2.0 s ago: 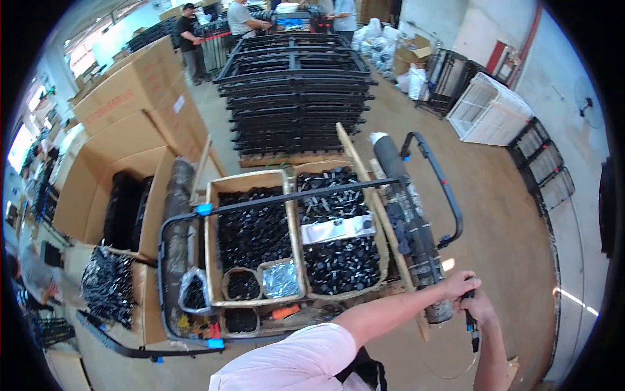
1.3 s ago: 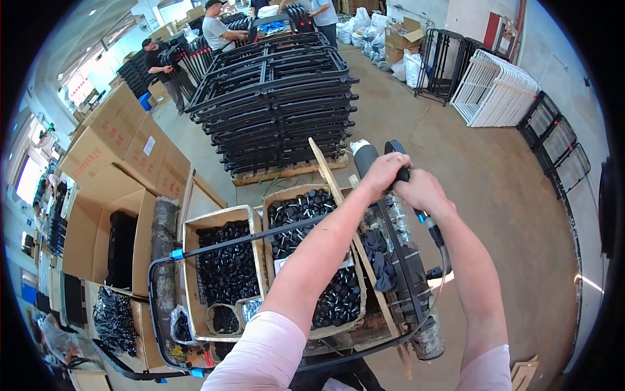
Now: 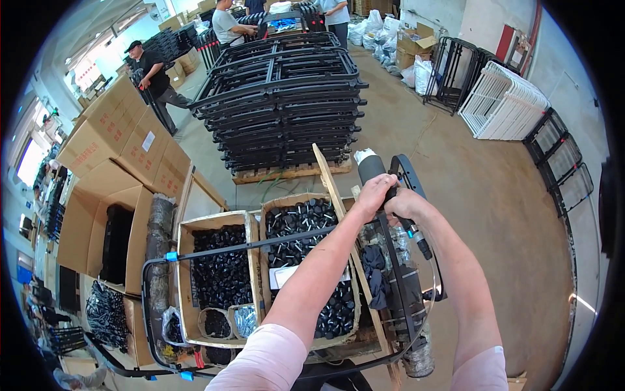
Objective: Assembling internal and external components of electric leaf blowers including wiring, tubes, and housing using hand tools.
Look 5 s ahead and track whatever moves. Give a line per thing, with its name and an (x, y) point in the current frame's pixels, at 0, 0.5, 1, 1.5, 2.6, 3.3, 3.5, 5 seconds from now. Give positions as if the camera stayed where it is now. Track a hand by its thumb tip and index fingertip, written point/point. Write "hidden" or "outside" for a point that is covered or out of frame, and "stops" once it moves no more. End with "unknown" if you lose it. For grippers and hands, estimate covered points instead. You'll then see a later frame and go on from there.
black pneumatic drill: (393, 195) (395, 194) (275, 221) (247, 223) (258, 226) (279, 382) outside outside
left hand: (393, 177)/(399, 186) (395, 171)/(399, 183) (269, 201)/(278, 209) (243, 204)/(253, 211) (252, 207)/(261, 212) (275, 371)/(287, 369) (274, 388)/(284, 386) outside/(275, 389)
right hand: (388, 214)/(389, 215) (391, 212)/(395, 214) (268, 236)/(285, 241) (243, 236)/(258, 246) (258, 241)/(262, 242) (272, 390)/(294, 387) outside outside/(290, 388)

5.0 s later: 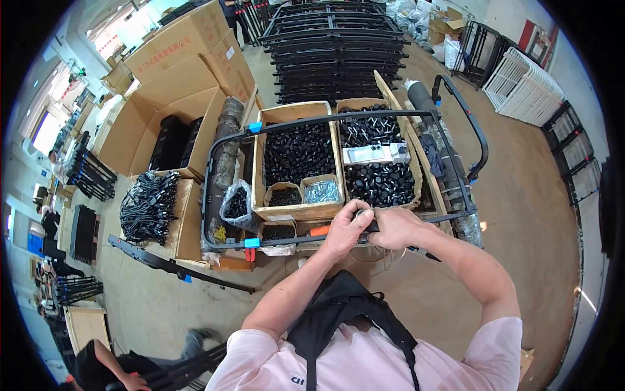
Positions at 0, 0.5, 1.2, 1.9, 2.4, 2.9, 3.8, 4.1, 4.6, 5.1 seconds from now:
black pneumatic drill: (370, 224) (367, 223) (366, 231) (366, 231) (368, 218) (299, 189) (265, 174) (264, 171) stops
left hand: (371, 211)/(371, 213) (366, 210)/(367, 210) (367, 223)/(364, 223) (369, 221)/(368, 223) (374, 212)/(371, 210) (298, 170)/(303, 184) (262, 159)/(260, 171) (262, 157)/(258, 169) stops
right hand: (376, 237)/(379, 223) (375, 236)/(386, 234) (376, 245)/(379, 226) (376, 245)/(378, 240) (377, 235)/(378, 222) (307, 206)/(305, 178) (266, 184)/(268, 161) (265, 183)/(268, 158) (263, 180)/(268, 155) (265, 182)/(266, 166)

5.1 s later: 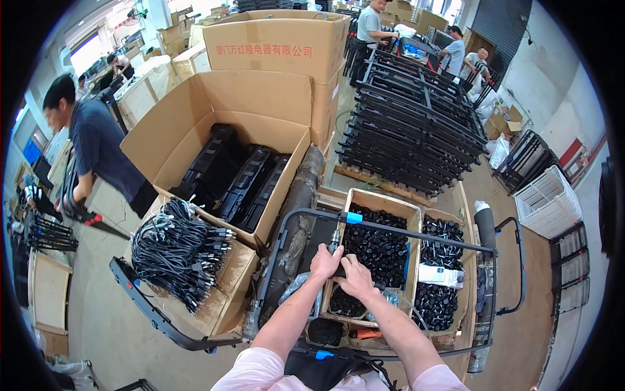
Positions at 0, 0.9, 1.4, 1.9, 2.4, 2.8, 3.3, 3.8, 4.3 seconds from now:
black pneumatic drill: (337, 262) (340, 269) (345, 268) (371, 272) (348, 262) (347, 259) (346, 263) (347, 268) (354, 345)
left hand: (341, 247)/(325, 250) (346, 258)/(330, 259) (349, 256)/(332, 255) (372, 263)/(354, 264) (350, 252)/(333, 251) (352, 249)/(334, 248) (352, 254)/(333, 251) (351, 259)/(333, 256) (361, 335)/(351, 336)
right hand: (336, 280)/(341, 263) (340, 288)/(350, 268) (346, 287)/(354, 266) (355, 288)/(361, 271) (348, 282)/(358, 254) (348, 279)/(354, 260) (347, 282)/(352, 265) (345, 288)/(351, 270) (351, 367)/(365, 348)

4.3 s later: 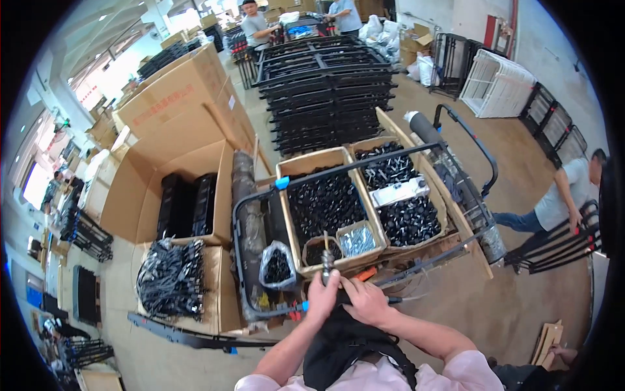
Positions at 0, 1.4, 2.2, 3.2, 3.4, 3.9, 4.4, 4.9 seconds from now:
black pneumatic drill: (335, 283) (320, 340) (314, 338) (322, 341) (322, 339) (321, 336) (319, 330) (318, 335)
left hand: (335, 271)/(332, 278) (315, 328)/(314, 334) (310, 326)/(309, 329) (320, 329)/(321, 334) (319, 328)/(321, 331) (319, 323)/(315, 327) (319, 320)/(308, 322) (319, 321)/(313, 322)
right hand: (346, 306)/(343, 280) (329, 358)/(327, 332) (327, 354)/(324, 342) (338, 357)/(336, 341) (338, 353)/(337, 338) (334, 351)/(333, 325) (333, 350)/(332, 320) (335, 348)/(330, 338)

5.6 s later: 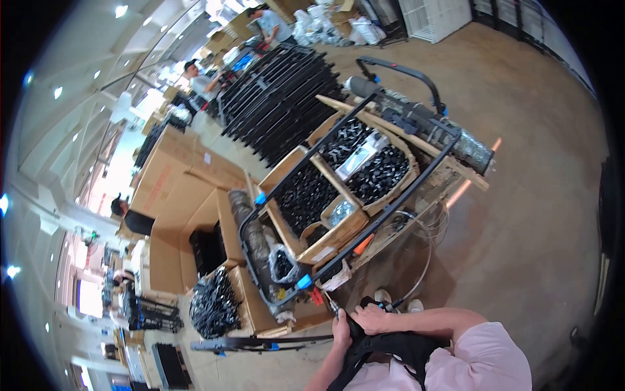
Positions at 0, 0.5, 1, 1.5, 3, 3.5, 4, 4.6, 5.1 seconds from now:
black pneumatic drill: (351, 324) (424, 248) (428, 214) (425, 196) (430, 200) stops
black knob screw: hidden hidden hidden (367, 179) (368, 98) stops
left hand: (339, 309)/(346, 311) (380, 225)/(380, 221) (386, 175)/(376, 173) (368, 180)/(365, 176) (369, 99)/(367, 94) (374, 96)/(373, 94) stops
right hand: (364, 325)/(357, 317) (424, 271)/(433, 253) (428, 223)/(437, 210) (428, 220)/(432, 211) (463, 152)/(463, 142) (458, 150)/(460, 143) (451, 148)/(461, 145) (460, 148)/(469, 142) (470, 152)/(474, 143)

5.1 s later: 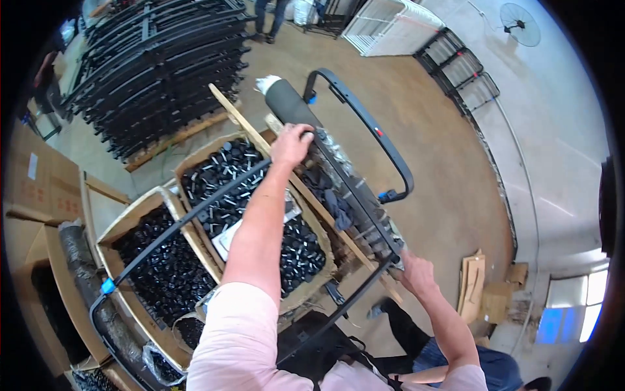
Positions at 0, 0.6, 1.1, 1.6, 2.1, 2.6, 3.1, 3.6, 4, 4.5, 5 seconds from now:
black knob screw: (307, 134) (308, 130) hidden hidden hidden (320, 134) (318, 133) stops
black knob screw: hidden hidden hidden hidden hidden hidden hidden hidden hidden (225, 148) (211, 146)
left hand: (311, 135)/(310, 131) (312, 135)/(313, 125) (312, 140)/(288, 113) (328, 137)/(308, 110) (321, 140)/(303, 130) (304, 139)/(292, 115) (318, 140)/(297, 122) (324, 140)/(310, 135) (306, 131)/(295, 130) (227, 167)/(220, 158) (209, 145)/(210, 143)
right hand: (402, 268)/(409, 258) (403, 263)/(404, 263) (386, 254)/(397, 262) (392, 254)/(402, 263) (391, 257)/(401, 266) (390, 257)/(400, 265) (393, 258)/(402, 267) (392, 256)/(402, 265) (398, 259)/(408, 265) (390, 255)/(399, 261) (395, 256)/(404, 260)

